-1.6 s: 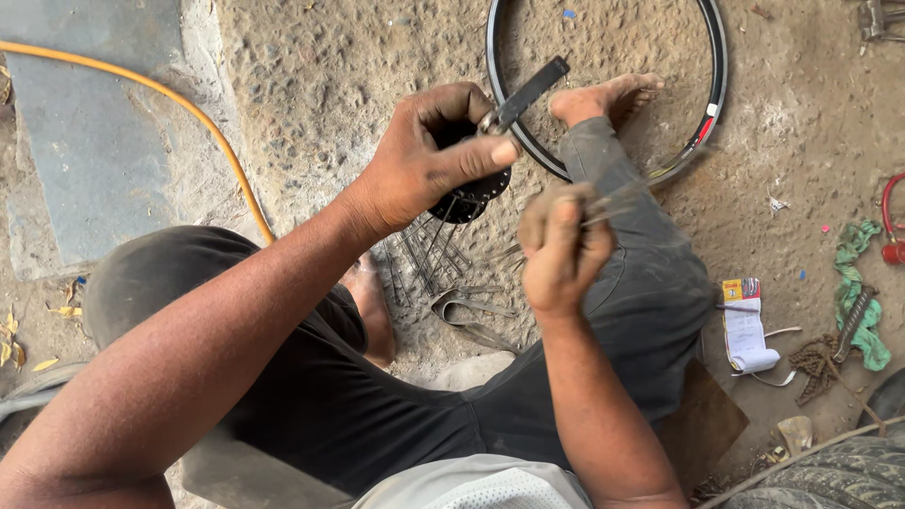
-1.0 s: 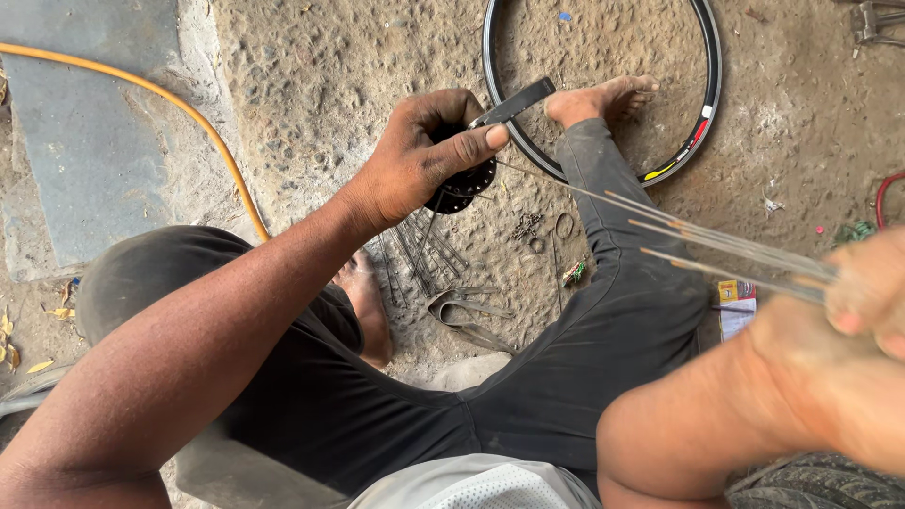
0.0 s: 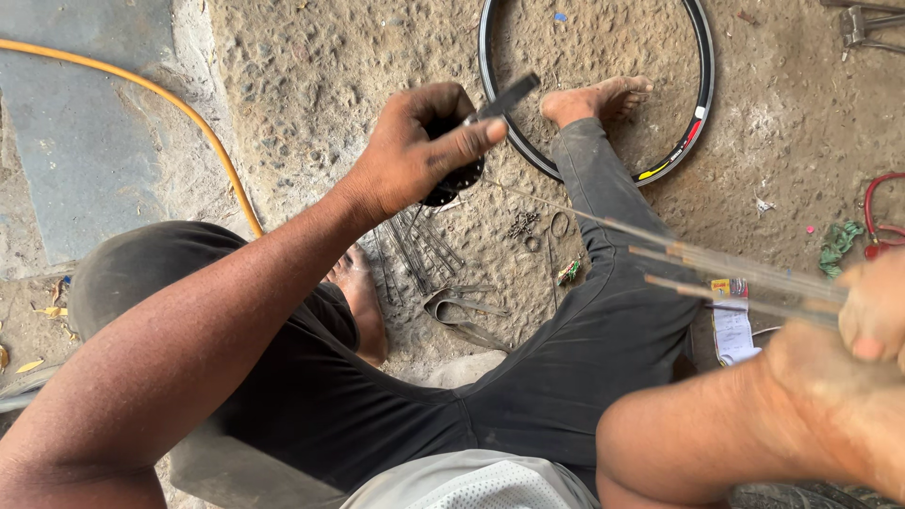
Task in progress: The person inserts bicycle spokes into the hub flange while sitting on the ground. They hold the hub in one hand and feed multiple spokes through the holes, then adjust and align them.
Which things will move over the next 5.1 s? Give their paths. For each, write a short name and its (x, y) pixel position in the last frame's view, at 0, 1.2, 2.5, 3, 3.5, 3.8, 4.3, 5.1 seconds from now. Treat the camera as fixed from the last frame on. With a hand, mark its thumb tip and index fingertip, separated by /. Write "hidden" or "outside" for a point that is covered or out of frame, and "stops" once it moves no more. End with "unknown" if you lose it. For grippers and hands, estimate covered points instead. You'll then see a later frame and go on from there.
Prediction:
bunch of metal spokes: (792, 290) (543, 90) (552, 235) (567, 242) (725, 209) (710, 200) (681, 189) (667, 186)
left hand: (494, 133)/(465, 147) (498, 132)/(478, 154) (493, 130)/(482, 136) (485, 107)/(452, 137) (474, 92)/(456, 138) (480, 94)/(460, 141) (487, 98)/(463, 144) (492, 103)/(463, 147)
right hand: outside/(885, 340) (506, 60)/(508, 73) (538, 190)/(528, 192) (581, 192)/(563, 206) (831, 199)/(728, 226) outside/(836, 209) outside/(798, 185) (893, 151)/(777, 183)

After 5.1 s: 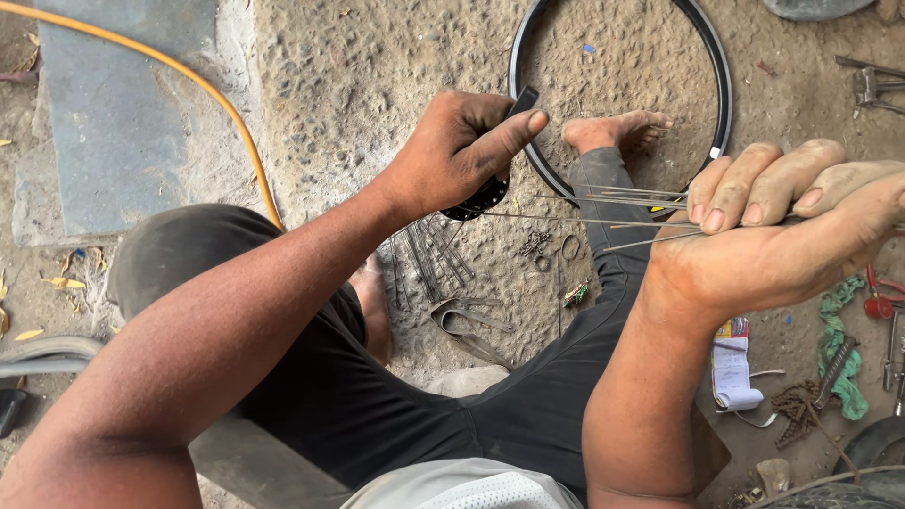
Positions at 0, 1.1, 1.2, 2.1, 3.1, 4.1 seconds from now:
black bicycle hub with quick-release lever: (475, 175) (464, 182) stops
bunch of metal spokes: (693, 212) (701, 198) (674, 219) (545, 180) (507, 242) (627, 239)
left hand: (534, 126)/(500, 164) (526, 126)/(496, 163) (528, 130)/(501, 164) (521, 151)/(502, 156) (530, 155)/(485, 179) (531, 130)/(493, 170)
right hand: (901, 193)/(794, 217) outside/(755, 213) outside/(787, 233) (499, 151)/(516, 167) (493, 248)/(482, 246) (602, 211)/(595, 208)

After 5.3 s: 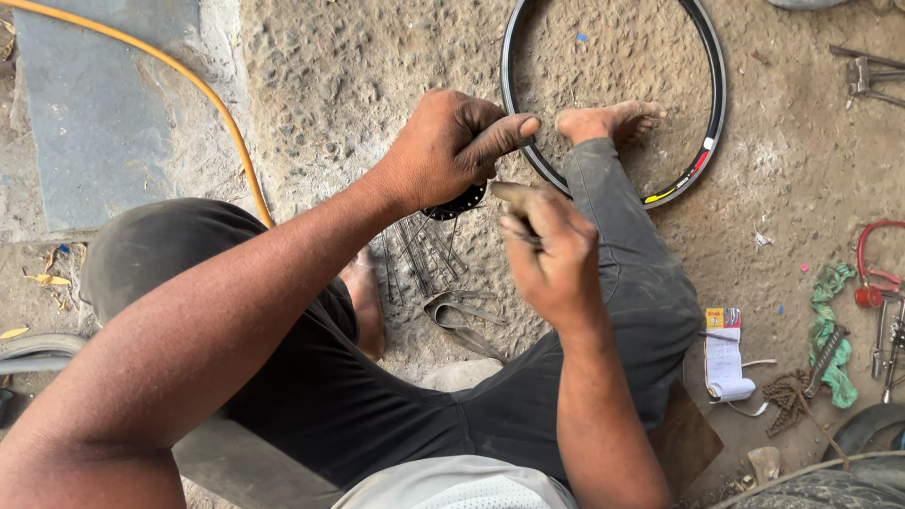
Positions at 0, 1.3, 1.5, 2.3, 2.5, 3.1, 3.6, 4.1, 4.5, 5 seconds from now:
black bicycle hub with quick-release lever: (457, 181) (453, 180) (453, 180) (454, 183) (454, 181) (452, 186) (444, 191) stops
bunch of metal spokes: (526, 226) (631, 222) (631, 212) (549, 186) (548, 194) (689, 228) (715, 264) (705, 267) (708, 266) (683, 277)
left hand: (530, 127)/(486, 165) (529, 132)/(485, 168) (529, 133)/(487, 168) (523, 140)/(503, 160) (527, 138)/(497, 166) (529, 136)/(481, 175) (526, 147)/(480, 180) (528, 151)/(481, 182) (527, 152)/(478, 183) (522, 137)/(476, 169)
right hand: (506, 211)/(502, 193) (603, 195)/(582, 194) (609, 185)/(584, 187) (498, 180)/(508, 156) (504, 177)/(506, 169) (828, 199)/(725, 212) outside/(823, 293) outside/(843, 292) outside/(821, 288) (889, 249)/(788, 277)

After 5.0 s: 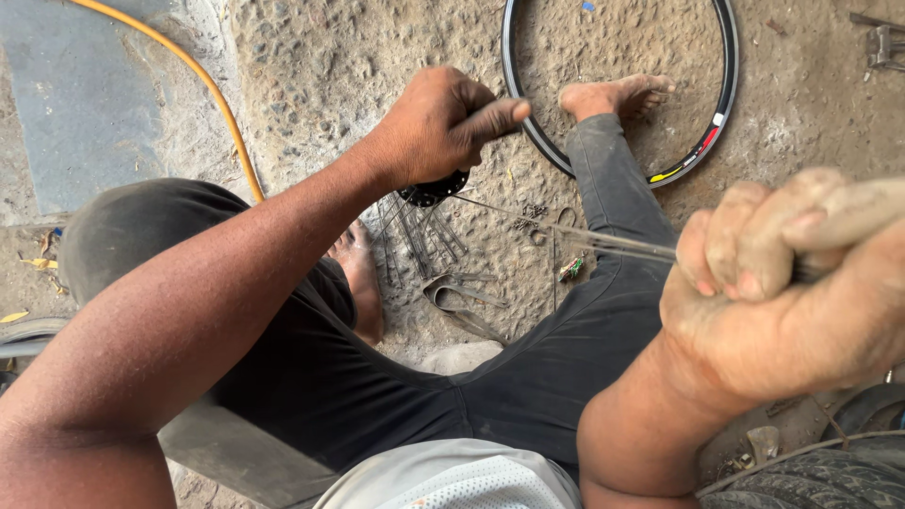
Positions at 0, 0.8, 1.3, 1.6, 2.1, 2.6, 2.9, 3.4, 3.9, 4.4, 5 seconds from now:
black bicycle hub with quick-release lever: (437, 170) (437, 172) (436, 174) (433, 177) (462, 180) (455, 181) (460, 180) (459, 182) (469, 204) (488, 172) (482, 157)
bunch of metal spokes: (693, 257) (706, 249) (697, 249) (692, 231) (591, 192) (561, 206) (633, 219) (551, 196) (493, 259) (495, 232) (527, 238)
left hand: (523, 114)/(476, 149) (524, 125)/(475, 156) (523, 121)/(478, 154) (521, 136)/(476, 163) (559, 146)/(513, 150) (542, 136)/(510, 143) (547, 134)/(519, 140) (551, 136)/(515, 154) (561, 198)/(517, 181) (510, 184)/(498, 155) (510, 154)/(484, 144)
right hand: outside/(807, 255) outside/(834, 247) outside/(828, 246) (865, 193)/(752, 214) (593, 123)/(568, 154) (548, 159)/(532, 155) (621, 160)/(580, 162) (538, 175)/(523, 184) (485, 189)/(473, 215) (495, 195)/(490, 215) (510, 207)/(506, 222)

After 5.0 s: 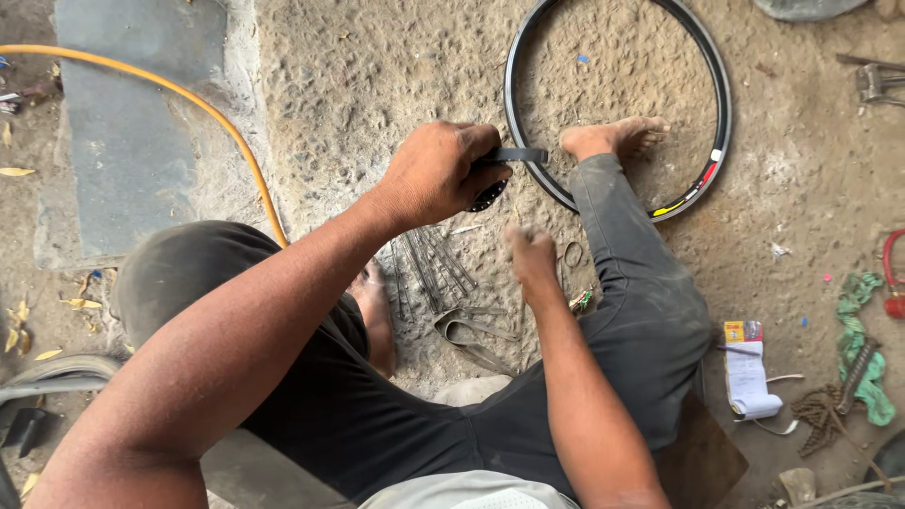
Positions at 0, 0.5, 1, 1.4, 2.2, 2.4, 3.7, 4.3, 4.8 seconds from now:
bunch of metal spokes: (529, 254) (675, 246) (714, 218) (705, 212) (691, 214) (623, 190) (580, 165) (620, 173) (618, 156)
right hand: (512, 225)/(509, 239) (762, 198)/(716, 205) (812, 205)/(734, 195) (786, 189)/(719, 188) (738, 187)/(671, 199) (638, 127)/(599, 143) (577, 169)/(558, 163) (624, 162)/(597, 146) (622, 148)/(601, 119)

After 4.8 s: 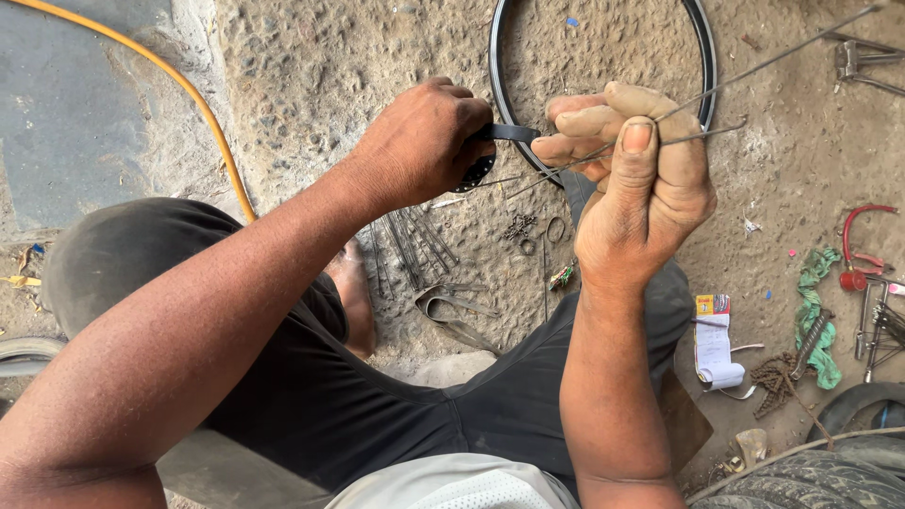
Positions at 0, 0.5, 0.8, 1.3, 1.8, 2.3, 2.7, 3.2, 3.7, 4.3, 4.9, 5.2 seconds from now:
black bicycle hub with quick-release lever: (471, 156) (469, 156) (468, 159) (464, 156) (465, 158) (460, 158) (460, 157) (461, 155) (462, 151) (544, 133) (480, 110) (429, 103)
bunch of metal spokes: (636, 139) (627, 135) (637, 126) (554, 150) (616, 152) (626, 148) (632, 146) (579, 104) hidden hidden hidden hidden
left hand: (493, 146)/(473, 139) (490, 152)/(468, 141) (487, 152)/(466, 146) (485, 150)/(466, 143) (483, 151)/(465, 143) (482, 153)/(464, 144) (482, 153)/(466, 142) (484, 151)/(465, 143) (480, 140)/(463, 137) (567, 117)/(575, 105) (523, 81)/(530, 56) (446, 80)/(452, 76)
right hand: (643, 130)/(618, 97) (638, 112)/(619, 93) (641, 94)/(625, 89) (538, 170)/(523, 135) (599, 143)/(585, 127) (582, 150)/(566, 132) (582, 152)/(570, 131) (512, 134)/(516, 120) (547, 129)/(555, 98) (427, 217)/(439, 191) (434, 236)/(440, 212) (462, 211)/(452, 208)

